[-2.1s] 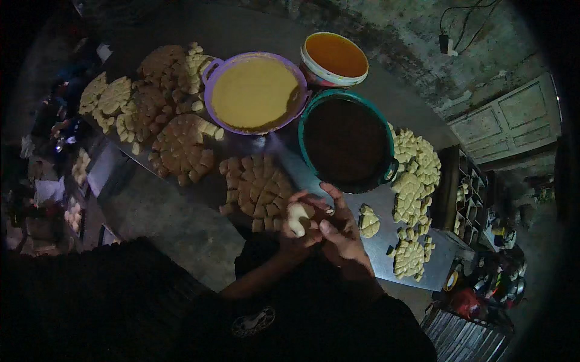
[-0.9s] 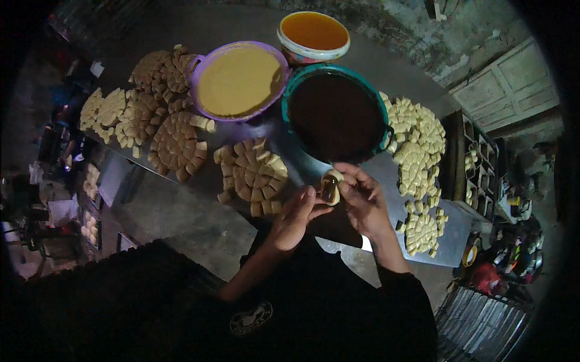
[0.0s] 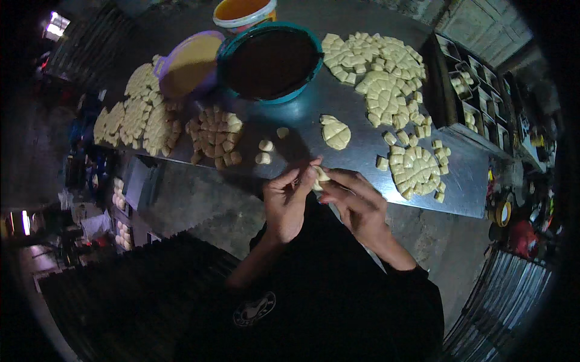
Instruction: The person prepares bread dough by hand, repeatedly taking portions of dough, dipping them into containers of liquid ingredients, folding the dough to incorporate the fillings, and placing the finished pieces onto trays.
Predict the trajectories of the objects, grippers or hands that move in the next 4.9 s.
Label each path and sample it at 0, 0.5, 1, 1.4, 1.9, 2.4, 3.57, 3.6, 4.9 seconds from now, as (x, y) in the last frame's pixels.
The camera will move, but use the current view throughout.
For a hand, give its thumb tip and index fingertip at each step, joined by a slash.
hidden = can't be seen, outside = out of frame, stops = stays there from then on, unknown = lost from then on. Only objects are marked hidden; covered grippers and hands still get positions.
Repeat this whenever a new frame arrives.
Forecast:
pale dough piece with chocolate filling: (318, 177) (287, 226) (266, 186) (272, 169) (274, 160) stops
pale dough piece with orange filling: (283, 132) (283, 132) (283, 132) (283, 132) (283, 132) (301, 140) (236, 17) (237, 10) (225, 41)
small filled dough ball: (263, 158) (263, 158) (263, 158) (263, 158) (273, 165) (260, 156) hidden hidden (261, 159)
left hand: (313, 173)/(318, 163) (286, 220)/(289, 214) (262, 187)/(276, 183) (261, 170)/(260, 152) (269, 170)/(275, 148) (273, 153)/(275, 137) (226, 100)/(225, 91) (225, 101)/(230, 92) (195, 93)/(208, 83)
right hand: (327, 198)/(326, 183) (294, 222)/(290, 219) (268, 198)/(257, 170) (276, 172)/(284, 161) (284, 162)/(283, 141) (296, 151)/(301, 135) (243, 31)/(231, 19) (248, 21)/(233, 9) (230, 26)/(228, 25)

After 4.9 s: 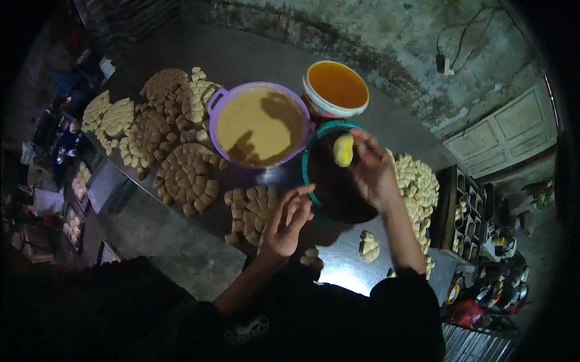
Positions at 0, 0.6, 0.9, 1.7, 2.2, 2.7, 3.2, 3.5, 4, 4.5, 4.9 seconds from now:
pale dough piece with chocolate filling: (319, 263) (319, 263) (319, 263) (319, 263) (319, 263) (339, 263) (361, 263) (374, 262) (441, 259) (479, 254) hidden
pale dough piece with orange filling: (343, 150) (420, 289) (430, 309) (376, 333) (324, 294) (320, 257) (361, 259) (387, 259) (448, 255) (480, 249) hidden
small filled dough ball: (311, 252) (311, 252) (311, 252) (311, 252) (311, 252) (337, 252) (364, 251) (381, 249) (444, 250) (478, 248) hidden
small filled dough ball: (307, 261) (307, 261) (307, 261) (307, 261) (307, 261) (309, 260) (345, 257) (367, 253) (437, 256) (477, 253) hidden
pale dough piece with chocolate filling: hidden hidden hidden hidden hidden hidden hidden hidden hidden (381, 263) (417, 264)
left hand: (302, 205)/(311, 192) (393, 287)/(398, 266) (406, 303)/(416, 286) (356, 319)/(360, 310) (324, 287)/(322, 279) (310, 264)/(321, 245) (264, 254)/(262, 246) (289, 252)/(281, 241) (252, 234)/(244, 225) (380, 268)/(380, 257) (412, 267)/(409, 259)
right hand: (362, 142)/(352, 131) (396, 292)/(411, 271) (410, 306)/(423, 297) (371, 329)/(381, 319) (319, 298)/(326, 281) (323, 258)/(326, 245) (307, 254)/(303, 245) (383, 240)/(360, 237) (470, 237)/(463, 235) (422, 269)/(422, 257) (419, 263)/(424, 256)

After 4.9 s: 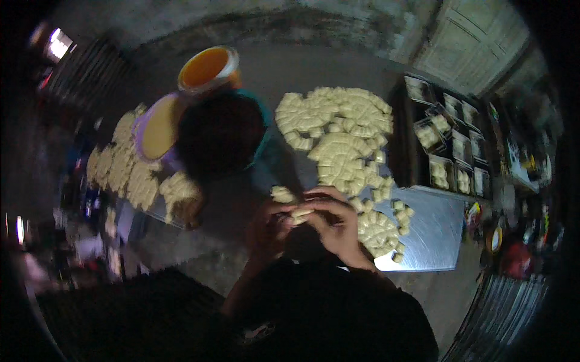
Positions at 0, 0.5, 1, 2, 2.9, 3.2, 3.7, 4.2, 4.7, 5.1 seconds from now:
pale dough piece with chocolate filling: (301, 215) (193, 229) (220, 172) (220, 210) (264, 268) (253, 275) (225, 234) (244, 225) (246, 219) (245, 219)
pale dough piece with custard filling: hidden hidden hidden hidden hidden hidden hidden hidden (337, 231) (295, 242)
left hand: (289, 219)/(290, 208) (194, 227)/(201, 224) (206, 199)/(213, 192) (198, 207)/(216, 204) (259, 254)/(265, 254) (256, 272)/(256, 265) (214, 230)/(231, 221) (236, 213)/(239, 203) (242, 223)/(245, 219) (286, 248)/(286, 237)
right hand: (305, 213)/(304, 202) (200, 223)/(196, 188) (230, 169)/(207, 162) (220, 204)/(223, 186) (276, 281)/(263, 278) (260, 275)/(259, 272) (228, 244)/(218, 222) (247, 226)/(253, 222) (329, 231)/(333, 224) (293, 246)/(296, 234)

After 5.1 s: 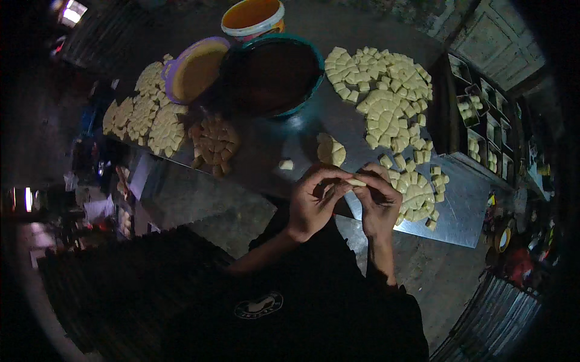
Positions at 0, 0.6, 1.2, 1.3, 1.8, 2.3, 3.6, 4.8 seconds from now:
pale dough piece with custard filling: (356, 182) (213, 192) (197, 93) (198, 92) (183, 103) (234, 113) (295, 201) (278, 152)
left hand: (346, 188)/(348, 175) (224, 195)/(250, 177) (218, 139)/(222, 135) (215, 139)/(219, 135) (187, 119)/(204, 110) (243, 132)/(240, 110) (294, 189)/(303, 184) (275, 165)/(274, 152)
right hand: (352, 187)/(357, 174) (249, 179)/(240, 135) (210, 93)/(198, 89) (206, 90)/(195, 85) (193, 93)/(192, 85) (264, 135)/(248, 113) (303, 211)/(301, 189) (375, 155)/(376, 139)

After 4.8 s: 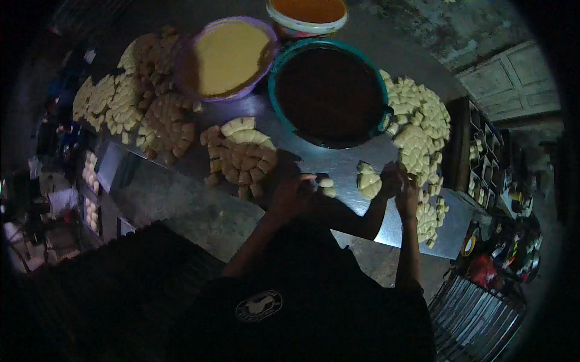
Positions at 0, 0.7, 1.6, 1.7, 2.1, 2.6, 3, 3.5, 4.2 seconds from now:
pale dough piece with chocolate filling: hidden (405, 190) (315, 194) (323, 149) (333, 128) (331, 168) (360, 181) (386, 217) (387, 256)
left hand: (315, 192)/(311, 176) (361, 198)/(364, 182) (331, 201)/(310, 165) (322, 188)/(297, 155) (302, 175)/(305, 170) (297, 163)/(317, 164) (357, 203)/(360, 176) (377, 212)/(380, 205) (383, 242)/(389, 237)
right hand: (397, 185)/(401, 171) (406, 196)/(409, 189) (327, 192)/(325, 156) (331, 160)/(329, 135) (338, 140)/(324, 122) (339, 158)/(345, 139) (364, 205)/(370, 177) (395, 244)/(402, 230) (394, 272)/(407, 254)

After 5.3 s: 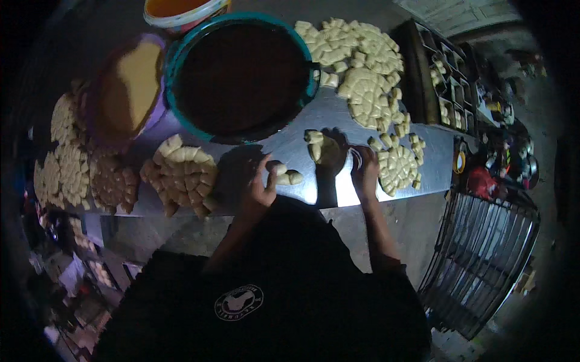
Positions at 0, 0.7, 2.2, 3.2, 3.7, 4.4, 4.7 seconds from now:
pale dough piece with orange filling: hidden (383, 165) outside (312, 148) (389, 220) (405, 242) (373, 237)
left hand: (277, 170)/(277, 158) (371, 165)/(373, 160) (188, 125)/(182, 111) (314, 188)/(298, 135) (386, 218)/(385, 202) (395, 234)/(401, 219) (361, 229)/(368, 208)
right hand: (351, 160)/(349, 148) (383, 175)/(387, 154) outside (330, 177)/(329, 137) (390, 229)/(401, 227) (407, 252)/(428, 233) (368, 248)/(386, 224)

